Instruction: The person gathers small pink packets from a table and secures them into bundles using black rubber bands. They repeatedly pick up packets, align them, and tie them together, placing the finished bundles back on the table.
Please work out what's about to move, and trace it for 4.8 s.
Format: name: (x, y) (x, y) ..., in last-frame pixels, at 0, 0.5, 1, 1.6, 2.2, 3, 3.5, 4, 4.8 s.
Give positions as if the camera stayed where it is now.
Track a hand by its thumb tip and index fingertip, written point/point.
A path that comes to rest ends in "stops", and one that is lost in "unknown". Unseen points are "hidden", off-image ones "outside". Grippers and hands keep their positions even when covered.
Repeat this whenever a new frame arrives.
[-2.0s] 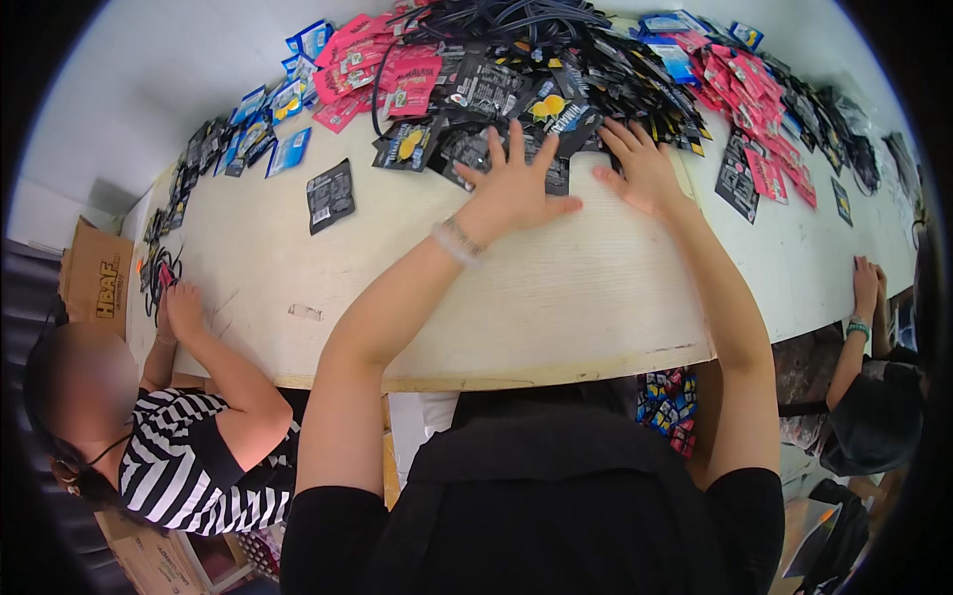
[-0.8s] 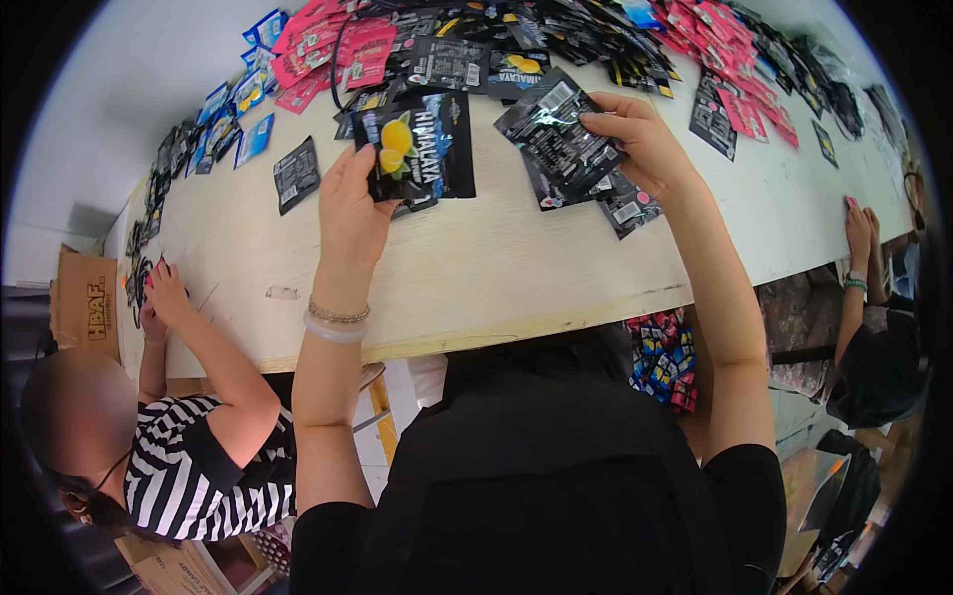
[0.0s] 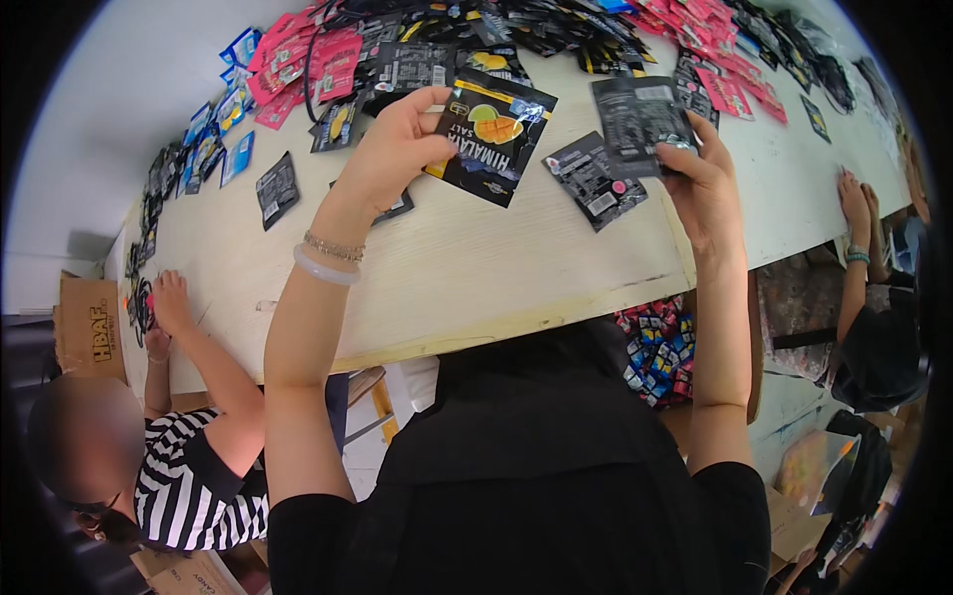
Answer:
stack of black, pink and blue packets: (643, 125) (496, 239) (503, 277) (569, 174) (492, 83) (520, 203) (432, 213) (465, 266) (503, 258)
black Himalaya lemon packet: (431, 131) (456, 116) stops
left hand: (454, 141)/(466, 104) (486, 236)/(479, 222) (487, 277)/(457, 204) (345, 77)/(329, 83) (406, 88)/(391, 61) (257, 142)/(262, 127) (395, 254)/(326, 196) (461, 276)/(430, 258) (509, 295)/(487, 219)
right hand: (668, 138)/(666, 111) (503, 214)/(487, 180) (530, 296)/(517, 226) (608, 165)/(556, 114) (486, 85)/(481, 79) (509, 221)/(494, 173) (448, 259)/(421, 173) (476, 289)/(459, 247) (497, 246)/(501, 202)

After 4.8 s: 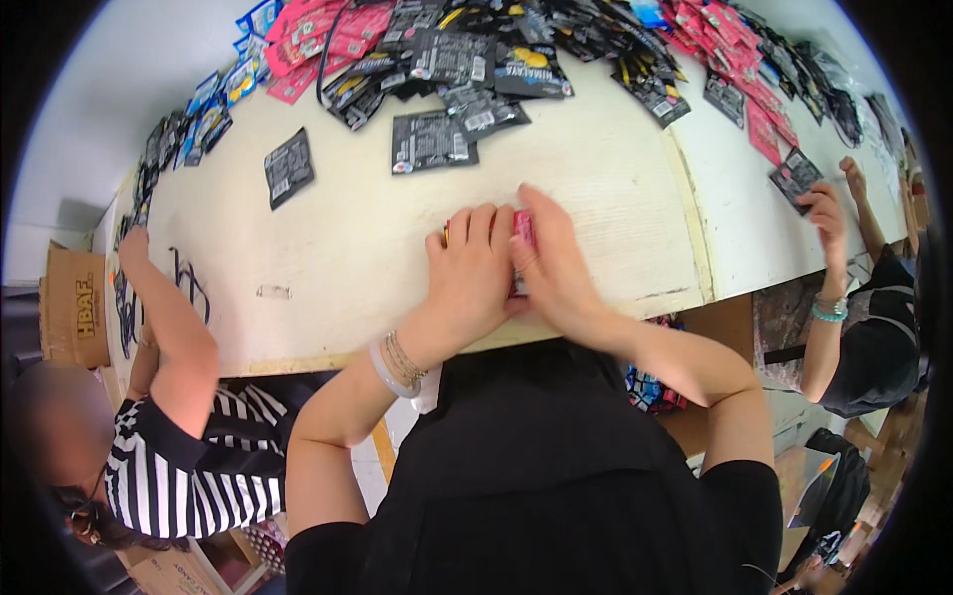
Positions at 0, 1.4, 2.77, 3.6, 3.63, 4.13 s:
stack of black, pink and blue packets: (518, 253) (500, 231) (500, 231) (482, 229) (484, 228) (494, 240)
dark blue ribbon: hidden (512, 158) (461, 235) (478, 225) (480, 226) (490, 234)
left hand: (521, 292)/(508, 209) (302, 226)/(309, 265) (394, 267)/(385, 287) (452, 227)/(408, 212) (460, 234)/(415, 213) (470, 248)/(432, 210)
right hand: (518, 238)/(525, 193) (743, 143)/(736, 148) (528, 212)/(551, 207) (526, 224)/(541, 206) (526, 227)/(543, 206) (515, 254)/(496, 217)

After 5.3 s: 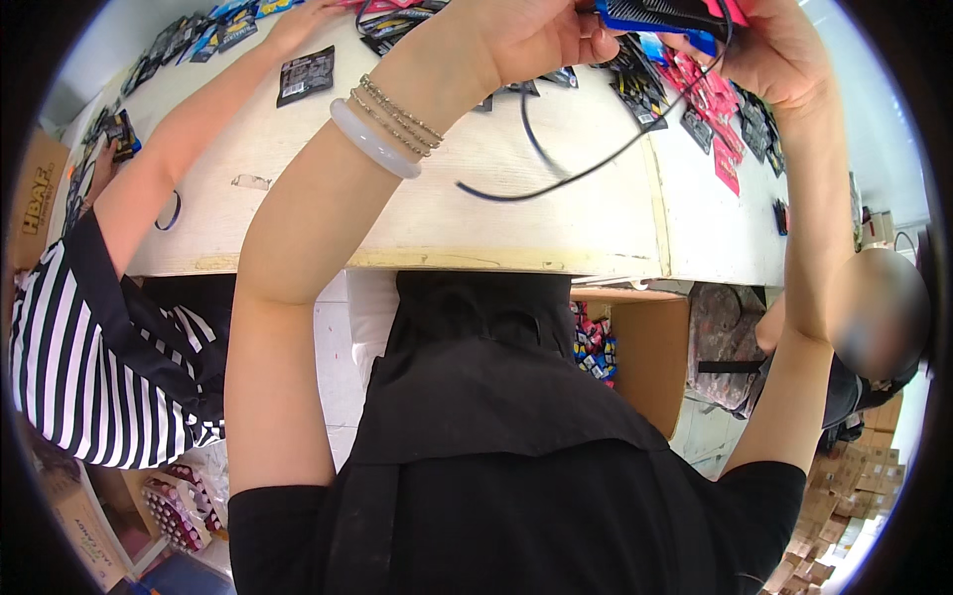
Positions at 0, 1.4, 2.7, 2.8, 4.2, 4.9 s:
stack of black, pink and blue packets: (663, 18) (643, 131) (546, 254) (531, 273) (455, 248) (505, 249)
dark blue ribbon: (655, 119) (549, 164) (553, 206) (542, 230) (471, 247) (520, 237)
left hand: outside (549, 114)/(551, 111) (488, 268)/(510, 259) (480, 288)/(502, 278) (473, 284)/(465, 264) (467, 253)/(460, 261)
right hand: outside (669, 134)/(593, 102) (562, 241)/(537, 208) (545, 259)/(526, 221) (513, 269)/(490, 244) (535, 252)/(523, 247)

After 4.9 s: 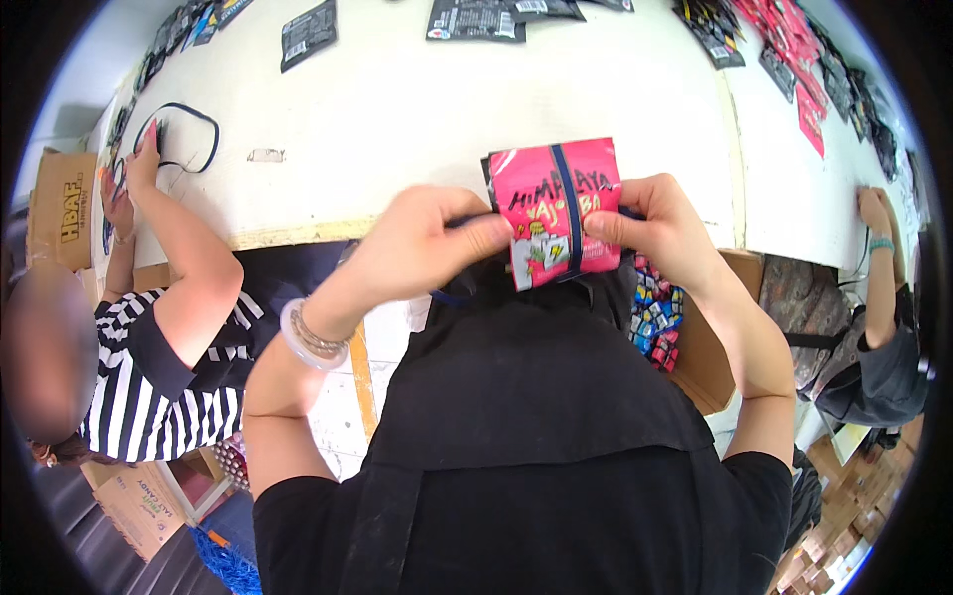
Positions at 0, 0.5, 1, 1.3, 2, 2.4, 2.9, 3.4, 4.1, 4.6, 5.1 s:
stack of black, pink and blue packets: (555, 211) (526, 152) (537, 161) (539, 192) (555, 174) (553, 177) (544, 191) (513, 210) (523, 199) (512, 209) (531, 203)
dark blue ribbon: (567, 205) (525, 148) (532, 144) (516, 157) (541, 191) (556, 191) (545, 190) (504, 224) (529, 211) (511, 223) (538, 212)
left hand: (502, 227)/(498, 231) (524, 136)/(520, 150) (537, 174)/(528, 154) (539, 174)/(545, 140) (539, 163)/(546, 139) (545, 168)/(551, 144) (510, 173)/(531, 157) (478, 169)/(496, 191) (524, 247)/(513, 224) (450, 253)/(443, 257) (480, 233)/(475, 227)
right hand: (584, 226)/(573, 215) (536, 147)/(553, 165) (548, 156)/(542, 111) (506, 144)/(499, 114) (534, 138)/(539, 160) (539, 144)/(531, 167) (585, 141)/(568, 155) (532, 242)/(522, 220) (548, 208)/(544, 218) (557, 213)/(558, 207) (569, 191)/(573, 184)

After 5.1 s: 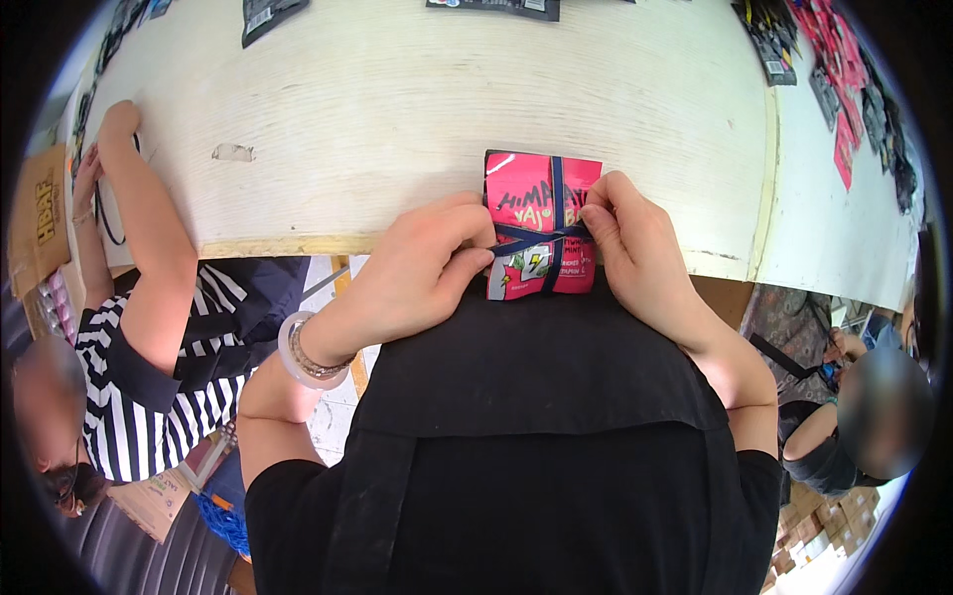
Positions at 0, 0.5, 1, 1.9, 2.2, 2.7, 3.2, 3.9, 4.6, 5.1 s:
stack of black, pink and blue packets: (542, 225) (528, 233) (527, 233) (533, 240) (517, 225) (520, 225) (512, 217) stops
dark blue ribbon: (548, 237) (526, 246) (536, 239) (538, 228) (525, 233) (524, 219) stops
left hand: (480, 256)/(475, 252) (440, 276)/(428, 268) (516, 251)/(517, 210) (508, 248)/(499, 200) (514, 231)/(516, 216) (509, 236)/(507, 217) (493, 221)/(506, 204) (490, 224)/(499, 204) (493, 209)/(497, 197) (498, 209)/(507, 197)
right hand: (586, 211)/(591, 203) (590, 250)/(532, 232) (571, 248)/(551, 224) (494, 148)/(508, 145) (544, 249)/(524, 208) (542, 234)/(543, 228) (526, 270)/(514, 252) (526, 221)/(518, 204) (529, 222)/(525, 206) (529, 222)/(532, 208)

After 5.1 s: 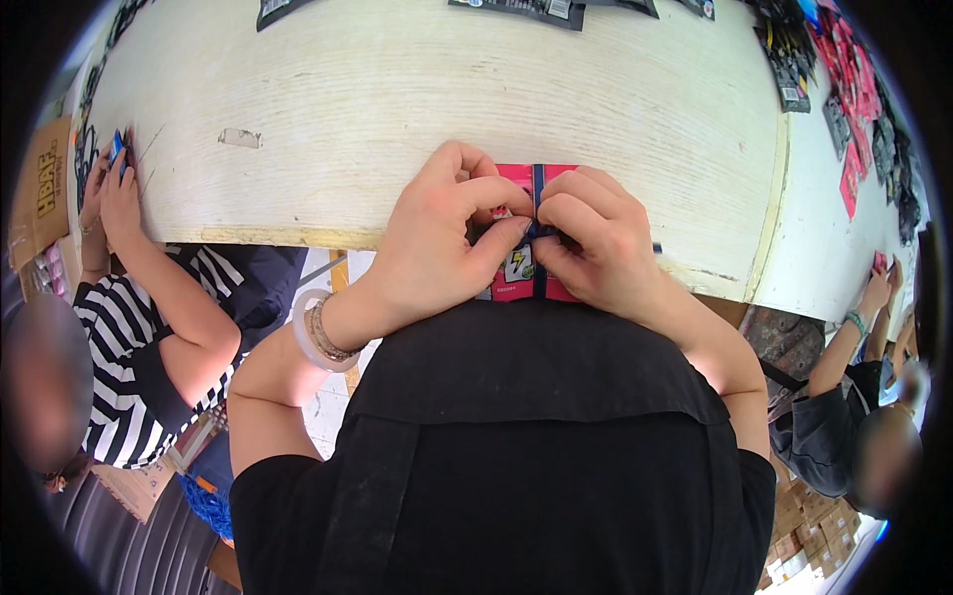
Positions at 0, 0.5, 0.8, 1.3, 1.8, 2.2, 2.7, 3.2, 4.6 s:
stack of black, pink and blue packets: (533, 232) (529, 231) (535, 234) (546, 229) (587, 192) (655, 221) hidden hidden hidden
dark blue ribbon: (536, 231) (532, 231) (540, 235) (552, 239) (600, 196) hidden hidden hidden hidden
black Himalaya lemon packet: hidden hidden hidden hidden hidden outside outside outside (800, 131)
left hand: (514, 221)/(523, 210) (480, 216)/(484, 209) (475, 225)/(468, 218) (491, 235)/(466, 218) (453, 226)/(446, 191) (553, 214)/(565, 175) outside outside outside
right hand: (543, 236)/(549, 224) (569, 248)/(570, 235) (575, 247)/(581, 237) (584, 244)/(596, 244) (612, 263)/(635, 234) (576, 249)/(593, 182) (697, 79)/(715, 29) outside (795, 138)/(802, 142)

